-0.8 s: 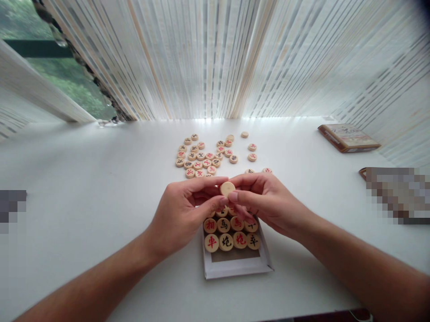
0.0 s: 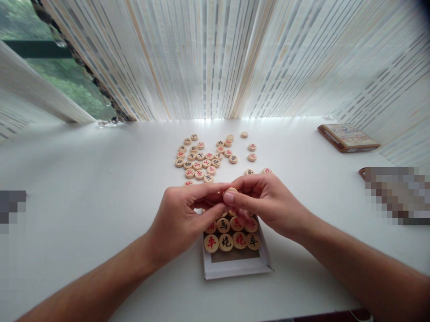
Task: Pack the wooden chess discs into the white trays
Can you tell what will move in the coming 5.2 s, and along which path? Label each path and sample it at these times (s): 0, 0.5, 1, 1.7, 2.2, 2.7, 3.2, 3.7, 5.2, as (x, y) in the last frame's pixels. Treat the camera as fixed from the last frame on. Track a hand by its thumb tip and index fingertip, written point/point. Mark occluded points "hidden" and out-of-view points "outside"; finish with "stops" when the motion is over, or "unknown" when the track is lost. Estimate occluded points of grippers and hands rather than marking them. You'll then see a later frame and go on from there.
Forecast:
wooden chess disc with black character: (229, 194) (228, 194) (226, 191) (224, 188) (227, 187) (225, 190) (226, 191) (225, 195) (258, 243)
left hand: (231, 205)/(243, 186) (235, 206)/(237, 186) (235, 202)/(235, 186) (234, 204)/(229, 190) (231, 194)/(232, 184) (218, 195)/(222, 190) (219, 189)/(222, 183) (225, 195)/(223, 184) (220, 189)/(221, 183)
right hand: (221, 206)/(228, 207) (221, 202)/(224, 208) (221, 215)/(222, 199) (221, 198)/(224, 198) (227, 192)/(225, 190) (220, 209)/(218, 189) (221, 209)/(223, 190) (225, 201)/(224, 197) (265, 248)/(260, 246)

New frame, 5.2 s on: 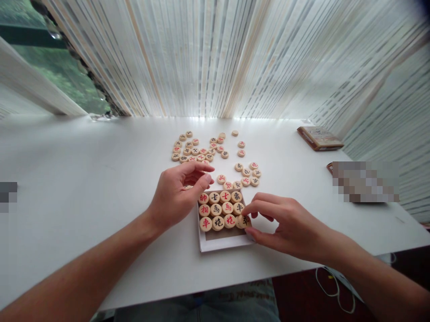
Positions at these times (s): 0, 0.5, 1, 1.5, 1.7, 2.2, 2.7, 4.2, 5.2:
wooden chess disc with red character: (246, 181) (246, 181) (246, 181) (246, 181) (246, 181) (246, 181) (246, 181) (232, 162) (210, 166)
left hand: (213, 177)/(214, 172) (213, 178)/(215, 173) (213, 177)/(215, 172) (200, 163)/(202, 162) (197, 162)/(200, 162) (199, 163)/(200, 161) (200, 164)/(200, 162) (202, 165)/(203, 164) (211, 168)/(212, 170)
right hand: (250, 225)/(245, 223) (249, 225)/(245, 224) (249, 224)/(247, 223) (239, 152)/(239, 155) (232, 148)/(232, 152) (243, 149)/(242, 156) (245, 170)/(245, 171) (229, 169)/(235, 161) (209, 165)/(208, 163)

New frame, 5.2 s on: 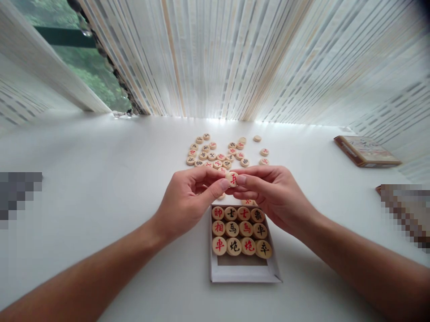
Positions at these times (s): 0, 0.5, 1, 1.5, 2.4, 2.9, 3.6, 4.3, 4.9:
wooden chess disc with red character: (232, 179) (232, 181) (232, 181) (232, 183) (232, 178) (235, 182) (235, 183) (239, 186) (239, 190)
left hand: (234, 182)/(234, 183) (231, 181)/(237, 186) (235, 183)/(236, 183) (238, 189)/(235, 182) (238, 189)/(235, 171) (242, 192)/(238, 175) (240, 196)/(240, 176) (241, 198)/(245, 180) (242, 208)/(244, 185)
right hand: (232, 179)/(231, 175) (233, 181)/(234, 176) (233, 184)/(233, 176) (229, 188)/(232, 179) (233, 179)/(227, 171) (228, 192)/(224, 175) (234, 177)/(232, 180) (228, 203)/(234, 184) (228, 199)/(235, 193)

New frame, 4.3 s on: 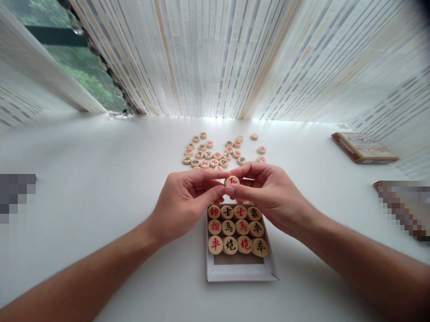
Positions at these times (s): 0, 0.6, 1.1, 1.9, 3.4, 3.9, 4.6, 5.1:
wooden chess disc with red character: (232, 183) (232, 188) (226, 179) (227, 176) (227, 180) (230, 187) (229, 187) (228, 184)
left hand: (235, 196)/(239, 177) (236, 206)/(238, 183) (231, 188)/(225, 176) (228, 186)/(225, 169) (233, 194)/(232, 172) (236, 200)/(242, 183) (236, 200)/(238, 181) (238, 195)/(238, 175)
right hand: (222, 201)/(229, 182) (222, 197)/(229, 191) (223, 192)/(225, 176) (226, 190)/(226, 166) (220, 196)/(223, 191) (221, 190)/(231, 201) (220, 195)/(226, 197) (223, 197)/(217, 186)

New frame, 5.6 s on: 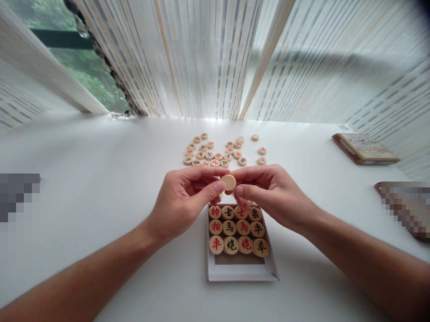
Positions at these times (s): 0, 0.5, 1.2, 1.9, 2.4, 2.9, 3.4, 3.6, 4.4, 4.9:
wooden chess disc with red character: (228, 182) (228, 182) (227, 178) (228, 183) (229, 186) (230, 189) (237, 211) (234, 228) (222, 267) (219, 268)
left hand: (234, 186)/(237, 177) (236, 191)/(230, 176) (231, 189)/(227, 172) (221, 187)/(226, 178) (229, 187)/(225, 176) (231, 191)/(228, 177) (217, 183)/(222, 178) (219, 185)/(223, 181) stops
right hand: (226, 195)/(218, 184) (221, 200)/(221, 184) (224, 198)/(224, 181) (223, 205)/(224, 180) (222, 202)/(226, 182) (228, 199)/(227, 191) (232, 220)/(238, 210) (234, 236)/(233, 228) (220, 278)/(224, 271) (218, 282)/(220, 270)

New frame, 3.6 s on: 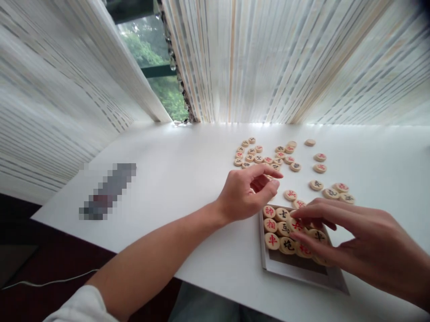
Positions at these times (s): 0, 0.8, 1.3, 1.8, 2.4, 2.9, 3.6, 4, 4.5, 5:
wooden chess disc with red character: (298, 224) (285, 256) (280, 258) (278, 259) (275, 255) stops
wooden chess disc with red character: hidden (303, 204) (303, 204) (303, 204) (303, 204) (303, 204) (303, 204) (304, 203) (310, 197) (324, 190)
right hand: (298, 232)/(297, 224) (284, 265)/(289, 259) (281, 268)/(281, 259) (280, 269)/(277, 257) (287, 276)/(278, 269) (288, 275)/(275, 268) (304, 194)/(308, 191) (297, 200)/(303, 195) (304, 199)/(303, 192) (311, 191)/(324, 182)

